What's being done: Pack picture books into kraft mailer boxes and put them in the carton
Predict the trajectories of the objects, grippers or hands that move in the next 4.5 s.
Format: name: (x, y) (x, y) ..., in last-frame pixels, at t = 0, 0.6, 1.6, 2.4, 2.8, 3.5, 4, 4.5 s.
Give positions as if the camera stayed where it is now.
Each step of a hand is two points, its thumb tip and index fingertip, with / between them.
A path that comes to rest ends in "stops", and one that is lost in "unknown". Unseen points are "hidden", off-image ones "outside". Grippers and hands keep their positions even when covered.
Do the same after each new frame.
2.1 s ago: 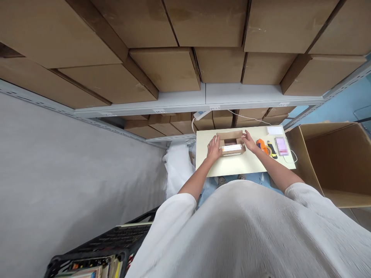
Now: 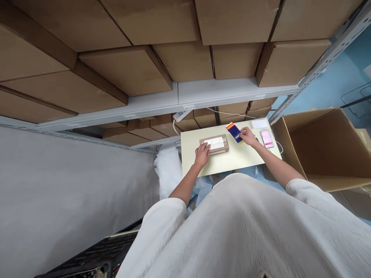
orange and blue tape dispenser: (235, 132) (217, 136) (221, 136) (214, 140) (210, 140) (215, 139) stops
left hand: (208, 151)/(211, 146) (206, 153)/(210, 148) (205, 140)/(204, 139) (203, 142)/(196, 139) (194, 143)/(186, 140) unknown
right hand: (237, 135)/(242, 132) (222, 136)/(222, 133) (226, 143)/(225, 136) (225, 145)/(220, 138) stops

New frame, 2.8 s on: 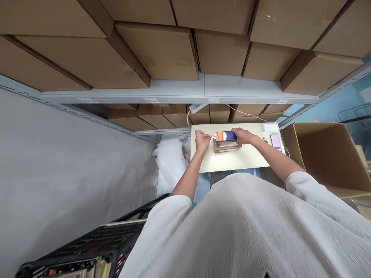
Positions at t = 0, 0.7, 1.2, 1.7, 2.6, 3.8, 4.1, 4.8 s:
orange and blue tape dispenser: (227, 136) (230, 136) (230, 137) (229, 137) (239, 136) (245, 139) stops
right hand: (238, 143)/(234, 136) (240, 141)/(236, 135) (240, 141)/(235, 135) (240, 142)/(234, 135) (248, 140)/(244, 134) (254, 142)/(249, 136) (249, 142)/(247, 136) (245, 143)/(245, 137)

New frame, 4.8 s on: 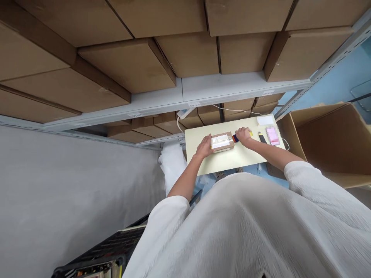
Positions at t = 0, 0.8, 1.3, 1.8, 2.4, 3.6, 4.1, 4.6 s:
orange and blue tape dispenser: (238, 137) (247, 139) (225, 99) (212, 87) (213, 84) stops
left hand: (216, 152)/(211, 134) (216, 153)/(212, 135) (216, 153)/(213, 136) (213, 152)/(214, 139) (231, 150)/(235, 141) (255, 138)/(257, 134) (257, 136)/(259, 133) (262, 121)/(262, 116)
right hand: (239, 141)/(238, 135) (250, 140)/(252, 141) (232, 110)/(230, 100) (218, 94)/(216, 82) (259, 142)/(256, 140) (270, 125)/(267, 125) (271, 124)/(267, 124) (269, 116)/(265, 117)

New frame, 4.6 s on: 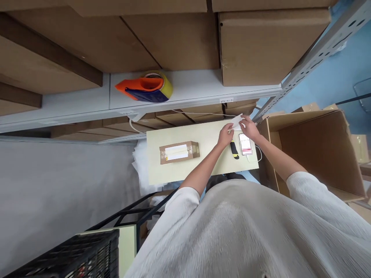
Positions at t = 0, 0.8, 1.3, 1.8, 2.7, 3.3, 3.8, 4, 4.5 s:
white shipping label: (235, 123) (234, 120) (234, 122) (234, 122) (234, 122) (231, 123) (220, 123) (217, 127) (205, 133)
left hand: (232, 130)/(234, 124) (234, 125)/(234, 120) (234, 127)/(234, 122) (233, 128)/(233, 122) (234, 127)/(232, 122) (224, 128)/(223, 124) (214, 129)/(211, 124) (214, 130)/(211, 124) (198, 137)/(192, 129)
right hand: (241, 124)/(237, 125) (235, 122)/(239, 118) (233, 125)/(238, 122) (232, 125)/(239, 122) (230, 126)/(239, 123) (245, 124)/(241, 124) (249, 128)/(247, 127) (248, 128)/(246, 126) (213, 138)/(214, 132)

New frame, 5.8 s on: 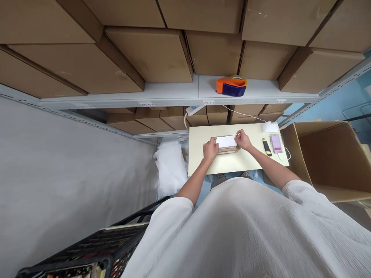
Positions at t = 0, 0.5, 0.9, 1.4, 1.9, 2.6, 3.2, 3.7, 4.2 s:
small kraft mailer box: (226, 144) (226, 144) (226, 144) (226, 144) (226, 144) (227, 148) (272, 147) (324, 150) (321, 152)
white shipping label: (226, 141) (226, 143) (225, 143) (225, 143) (225, 143) (227, 148) (272, 148) (324, 150) (321, 153)
left hand: (217, 144)/(217, 140) (216, 146)/(218, 142) (217, 146)/(219, 144) (221, 149)/(224, 141) (222, 153)/(219, 140) (219, 157)/(220, 139) (262, 153)/(267, 136) (308, 151)/(317, 140) (307, 147)/(315, 142)
right hand: (236, 138)/(237, 135) (235, 140)/(235, 138) (234, 141)/(233, 138) (228, 147)/(226, 141) (230, 152)/(232, 139) (235, 157)/(233, 140) (274, 161)/(281, 145) (315, 163)/(336, 153) (309, 162)/(329, 159)

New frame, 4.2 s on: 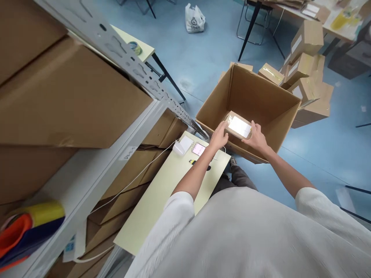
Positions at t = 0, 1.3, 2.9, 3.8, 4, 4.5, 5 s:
small kraft mailer box: (239, 127) (223, 132) (219, 132) (216, 127) (216, 127) hidden hidden
white shipping label: (239, 127) (223, 132) (219, 132) (217, 119) hidden hidden hidden
left hand: (226, 134)/(228, 121) (220, 127)/(220, 126) (218, 135)/(218, 133) (224, 124)/(227, 124) (223, 124)/(227, 123) (197, 163)/(201, 155) (190, 193)/(192, 184)
right hand: (241, 140)/(251, 121) (225, 141)/(229, 132) (219, 135)/(221, 132) (230, 129)/(227, 129) (227, 126)/(224, 125) (210, 148)/(205, 147) (205, 169)/(204, 166)

